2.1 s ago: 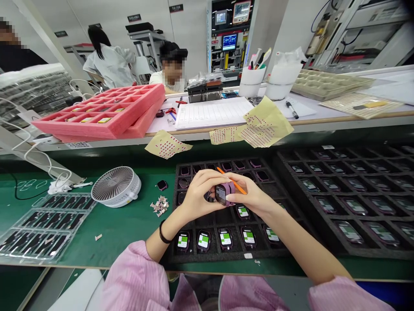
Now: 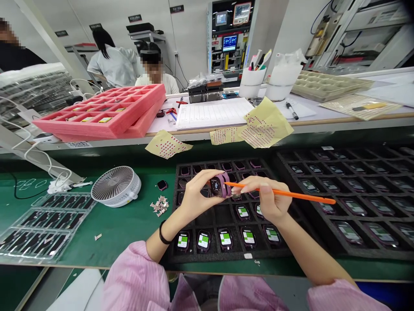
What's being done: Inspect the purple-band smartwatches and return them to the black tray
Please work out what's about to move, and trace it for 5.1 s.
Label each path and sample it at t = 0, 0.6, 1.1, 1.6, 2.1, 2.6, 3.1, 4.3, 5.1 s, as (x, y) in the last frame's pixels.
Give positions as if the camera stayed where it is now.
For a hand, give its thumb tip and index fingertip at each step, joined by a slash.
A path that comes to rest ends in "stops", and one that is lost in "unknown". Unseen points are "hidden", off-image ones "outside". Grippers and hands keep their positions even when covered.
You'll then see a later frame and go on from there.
orange plastic stick: (280, 192) (276, 188) (242, 184) (246, 181) (249, 177) (259, 174) (276, 182) (269, 206) (257, 173)
purple smartwatch: (217, 187) (219, 185) (220, 184) (222, 181) (230, 177) (241, 174) (272, 187) (254, 193) (254, 193)
purple smartwatch: (226, 184) (226, 182) (227, 179) (211, 183) (210, 172) (210, 172) (185, 210) (185, 216) (185, 216)
purple smartwatch: (243, 211) (243, 211) (243, 211) (243, 211) (243, 211) (243, 211) (243, 211) (246, 213) (212, 174)
purple smartwatch: (260, 209) (260, 209) (260, 209) (260, 209) (260, 209) (260, 209) (260, 209) (264, 211) (241, 179)
left hand: (226, 194)/(225, 175) (228, 193)/(225, 174) (227, 192)/(226, 172) (228, 193)/(226, 172) (219, 182)/(212, 164) (219, 182)/(212, 164) (185, 216)/(188, 203) (248, 223)/(240, 206) (219, 178)/(215, 162)
right hand: (259, 186)/(239, 195) (259, 182)/(239, 190) (218, 190)/(237, 185) (223, 185)/(241, 182) (231, 173)/(244, 179) (240, 167)/(251, 173) (265, 181)/(274, 185) (260, 200)/(257, 201) (239, 179)/(235, 169)

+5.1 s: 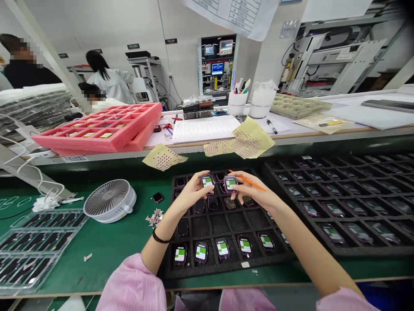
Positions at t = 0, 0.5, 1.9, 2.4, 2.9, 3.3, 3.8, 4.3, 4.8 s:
orange plastic stick: (247, 181) (237, 176) (245, 174) (242, 176) stops
purple smartwatch: (230, 183) (220, 178) (231, 173) (226, 174) (223, 175) (223, 175) (226, 179) (224, 176) (228, 178)
left hand: (214, 186)/(209, 172) (207, 178)/(209, 173) (209, 192)/(213, 170) (215, 189)/(211, 169) (214, 185)/(210, 170) (210, 180)/(211, 170) stops
right hand: (231, 186)/(228, 178) (224, 179)/(220, 175) (234, 187)/(225, 170) (226, 189)/(223, 172) (224, 183)/(221, 173) (225, 182)/(221, 174) (225, 177)/(223, 175) (224, 182)/(222, 173) (227, 177)/(224, 174)

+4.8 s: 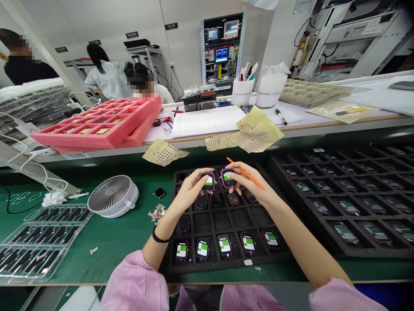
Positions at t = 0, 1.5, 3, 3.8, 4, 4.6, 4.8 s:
left hand: (210, 176)/(214, 171) (213, 177)/(214, 173) (214, 183)/(212, 167) (216, 186)/(214, 171) (216, 185)/(213, 173) (212, 176)/(216, 174) (211, 181)/(211, 166)
right hand: (229, 174)/(226, 170) (229, 172)/(228, 170) (225, 182)/(225, 170) (225, 185)/(225, 171) (224, 183)/(226, 171) (228, 176)/(226, 171) (229, 176)/(226, 169)

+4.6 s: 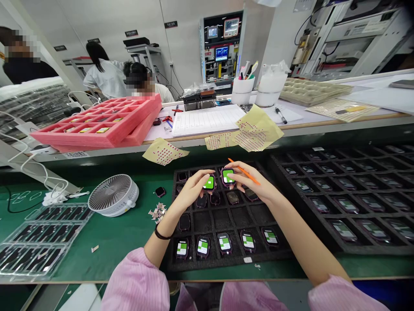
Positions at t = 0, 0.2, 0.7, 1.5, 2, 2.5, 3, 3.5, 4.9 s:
left hand: (212, 175)/(216, 173) (211, 180)/(211, 165) (212, 177)/(213, 171) (216, 186)/(210, 164) (216, 184)/(211, 163) (215, 185)/(214, 166) (214, 183)/(212, 164) stops
right hand: (228, 175)/(226, 170) (229, 175)/(226, 168) (227, 175)/(227, 167) (227, 175)/(226, 168) (222, 184)/(222, 170) (221, 183)/(222, 170) (223, 179)/(224, 168) (223, 181)/(223, 168) (225, 176)/(224, 167)

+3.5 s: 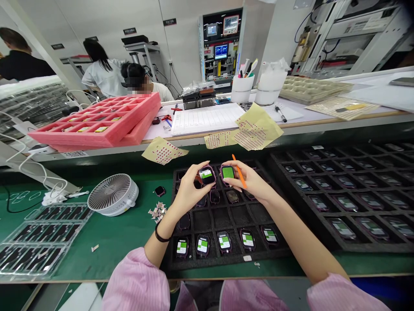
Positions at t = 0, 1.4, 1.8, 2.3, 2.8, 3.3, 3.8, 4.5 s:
orange plastic stick: (239, 171) (240, 170) (233, 178) (237, 184) (240, 187) (263, 176) (273, 186) (276, 192)
purple smartwatch: (206, 175) (206, 175) (214, 180) (223, 184) (226, 188) (223, 185) stops
purple smartwatch: (228, 173) (228, 173) (216, 187) (215, 187) (218, 191) (215, 188) stops
left hand: (213, 182)/(212, 163) (213, 182)/(210, 162) (219, 193)/(223, 176) (221, 192)/(223, 175) (226, 196)/(228, 179) (224, 196)/(221, 175) (222, 195)/(218, 173) (221, 194)/(219, 174)
right hand: (223, 180)/(222, 167) (224, 175)/(224, 166) (219, 179)/(214, 173) (220, 187)/(212, 180) (222, 196)/(213, 183) (246, 161)/(228, 159) (266, 172)/(243, 192) (266, 174)/(241, 192)

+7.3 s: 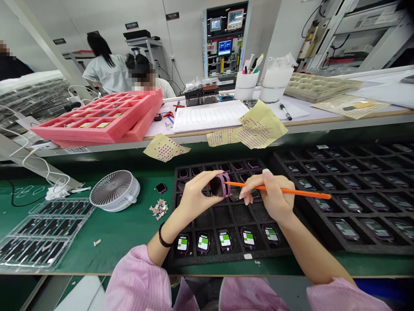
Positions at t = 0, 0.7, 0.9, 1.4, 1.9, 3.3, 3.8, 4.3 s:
orange plastic stick: (278, 189) (278, 190) (276, 190) (240, 181) (277, 186) hidden hidden (278, 192)
right hand: (265, 173)/(242, 196) (264, 174)/(241, 196) (262, 173)/(240, 196) (219, 186)/(233, 184) (266, 170)/(255, 186) unknown

